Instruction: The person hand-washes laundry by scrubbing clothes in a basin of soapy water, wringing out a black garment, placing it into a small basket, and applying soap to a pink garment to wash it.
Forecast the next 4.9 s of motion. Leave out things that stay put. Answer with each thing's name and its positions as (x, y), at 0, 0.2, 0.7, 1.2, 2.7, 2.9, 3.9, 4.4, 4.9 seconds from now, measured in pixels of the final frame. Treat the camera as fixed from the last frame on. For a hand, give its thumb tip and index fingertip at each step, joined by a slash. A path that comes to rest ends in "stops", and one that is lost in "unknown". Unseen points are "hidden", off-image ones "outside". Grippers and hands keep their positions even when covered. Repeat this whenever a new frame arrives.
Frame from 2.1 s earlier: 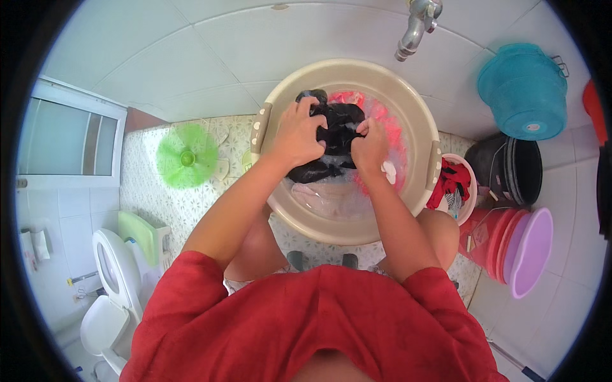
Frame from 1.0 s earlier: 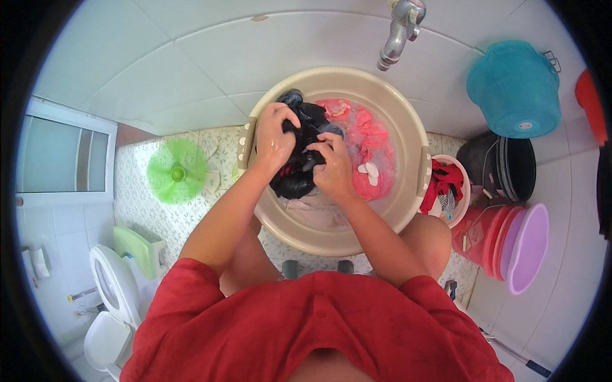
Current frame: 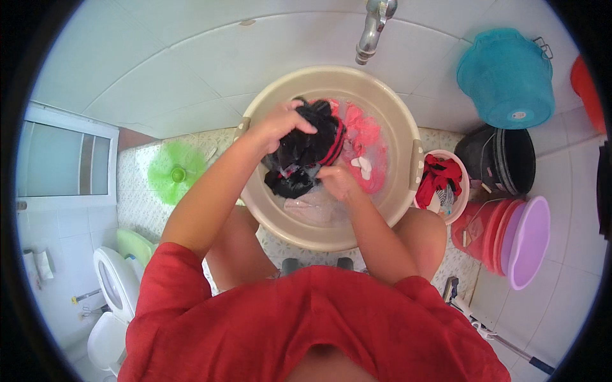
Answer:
black garment with red stripes: (304, 148) (309, 137) (300, 160) (301, 144) (294, 164) (295, 164) (304, 163) (306, 174) (299, 159)
left hand: (314, 128)/(316, 113) (317, 113)/(320, 98) (291, 130)/(287, 119) (313, 90)/(307, 89) (341, 146)/(344, 140) (336, 148)/(338, 142) (288, 173)/(320, 128) (311, 152)/(317, 138) (319, 168)/(319, 157)
right hand: (318, 166)/(316, 140) (285, 176)/(294, 150) (315, 164)/(316, 160) (284, 177)/(302, 132) (313, 173)/(326, 145) (315, 171)/(327, 147) (308, 160)/(327, 134) (319, 162)/(326, 155) (351, 159)/(360, 144)

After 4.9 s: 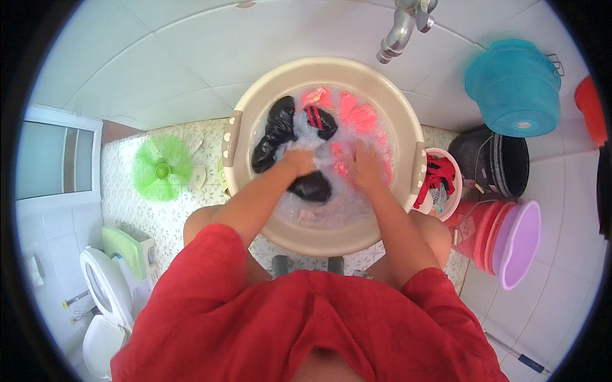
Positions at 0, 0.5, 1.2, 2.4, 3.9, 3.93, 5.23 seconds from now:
black garment with red stripes: (292, 153) (317, 174) (306, 158) (358, 174) (303, 166) (303, 168) (309, 182)
pink garment: (361, 129) (351, 143) (354, 134) (373, 159) (365, 124) stops
left hand: (313, 163)/(313, 151) (319, 159)/(309, 140) (325, 178)/(323, 139) (307, 160)/(291, 134) (318, 168)/(322, 154) (318, 171)/(322, 157) (323, 154)/(323, 155)
right hand: (348, 155)/(357, 140) (356, 140)/(349, 139) (328, 145)/(330, 135) (344, 131)/(337, 132) (350, 157)/(347, 150) (348, 155)/(344, 149) (346, 123)/(333, 126)

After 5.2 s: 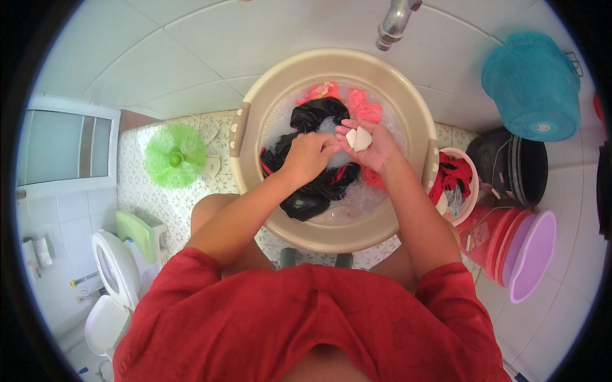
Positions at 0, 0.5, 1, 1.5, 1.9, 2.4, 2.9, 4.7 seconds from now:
black garment with red stripes: (311, 167) (311, 167) (311, 167) (311, 167) (311, 167) (311, 167) (311, 167) (290, 189)
pink garment: (364, 112) (364, 112) (364, 112) (364, 112) (364, 112) (364, 112) (367, 128) (368, 116)
white soap: (359, 138) (343, 137) (339, 140) (335, 142) (344, 144) (380, 161) hidden hidden
left hand: (332, 148)/(333, 148) (338, 143)/(341, 124) (344, 152)/(341, 127) (332, 140)/(337, 117) (334, 137)/(336, 121) (321, 118)/(320, 117) (317, 122)/(316, 119) (286, 170)/(284, 163)
right hand: (358, 117)/(345, 120) (351, 113)/(331, 117) (353, 109)/(326, 121) (342, 120)/(332, 119) (343, 121)/(336, 121) (376, 155)/(373, 147) (365, 169)/(367, 145) (308, 159)/(301, 136)

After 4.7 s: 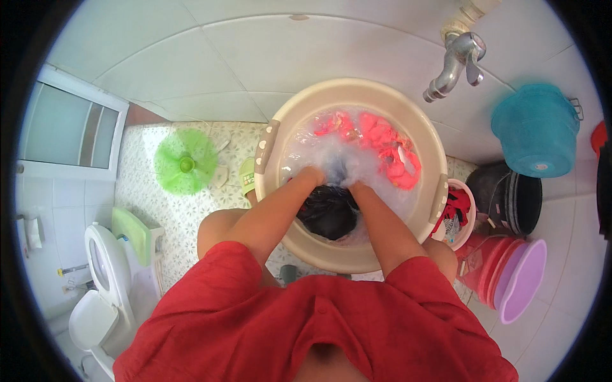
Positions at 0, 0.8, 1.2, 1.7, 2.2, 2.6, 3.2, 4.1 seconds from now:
black garment with red stripes: (328, 202) (349, 200) (347, 196) (356, 175) (357, 190) (369, 174) (364, 172) (356, 167)
left hand: (322, 181)/(321, 174) (353, 181)/(351, 171) (354, 157)/(332, 136) (357, 137)/(350, 134) (395, 152)/(387, 136) (361, 192)/(352, 143) (341, 122)/(358, 135) (335, 143)/(353, 146)
right hand: (346, 175)/(343, 151) (368, 175)/(380, 157) (369, 172)/(380, 152) (388, 151)/(393, 143) (371, 173)/(387, 147) (392, 143)/(391, 129) (388, 160)/(393, 153) (389, 148)/(383, 156)

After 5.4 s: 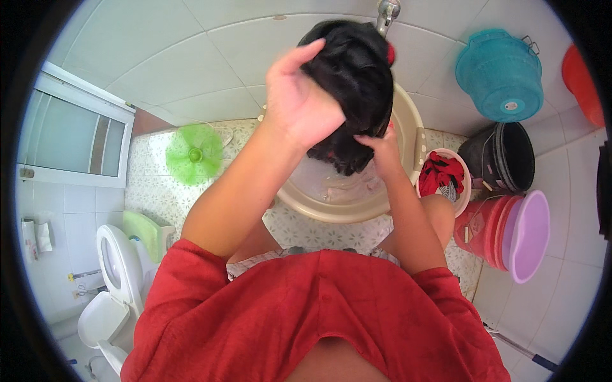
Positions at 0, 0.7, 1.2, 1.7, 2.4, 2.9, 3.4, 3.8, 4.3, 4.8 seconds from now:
black garment with red stripes: (352, 91) (350, 132) (321, 151) (328, 164) (322, 146) (316, 150) (320, 157) (323, 170) (317, 161) (319, 150)
pink garment: (370, 112) (370, 112) (370, 112) (370, 112) (370, 112) (370, 112) (370, 112) (343, 101) (349, 99) (349, 99)
left hand: (315, 37)/(359, 36) (306, 114)/(332, 105) (325, 139)/(332, 87) (328, 164)/(316, 158) (313, 114)/(316, 115) (295, 122)/(292, 128) (318, 140)/(319, 133) (328, 167)/(322, 154) (301, 145)/(306, 131) (323, 101)/(325, 99)
right hand: (356, 133)/(360, 111) (399, 124)/(383, 110) (332, 118)/(329, 103) (363, 180)/(367, 174) (357, 121)/(348, 122) (337, 129)/(340, 123) (335, 110)/(339, 112) (340, 92)/(344, 100) (335, 137)/(337, 136) (339, 137)/(339, 121)

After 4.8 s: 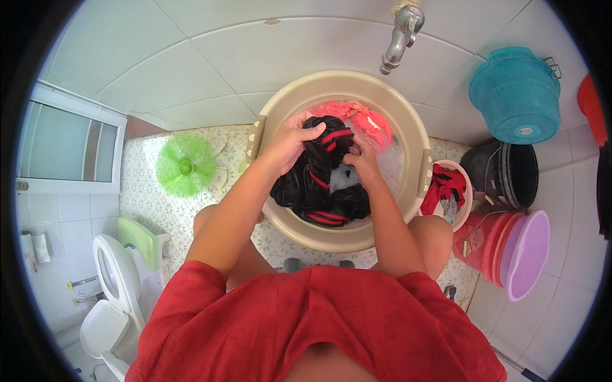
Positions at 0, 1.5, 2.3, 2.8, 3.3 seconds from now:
left hand: (324, 121)/(325, 117) (328, 191)/(322, 179) (253, 146)/(266, 138) (319, 171)/(325, 148) (327, 173)/(324, 153)
right hand: (340, 155)/(340, 136) (340, 151)/(360, 144) (364, 165)/(362, 164) (351, 169)/(353, 158) (354, 144)/(365, 139)

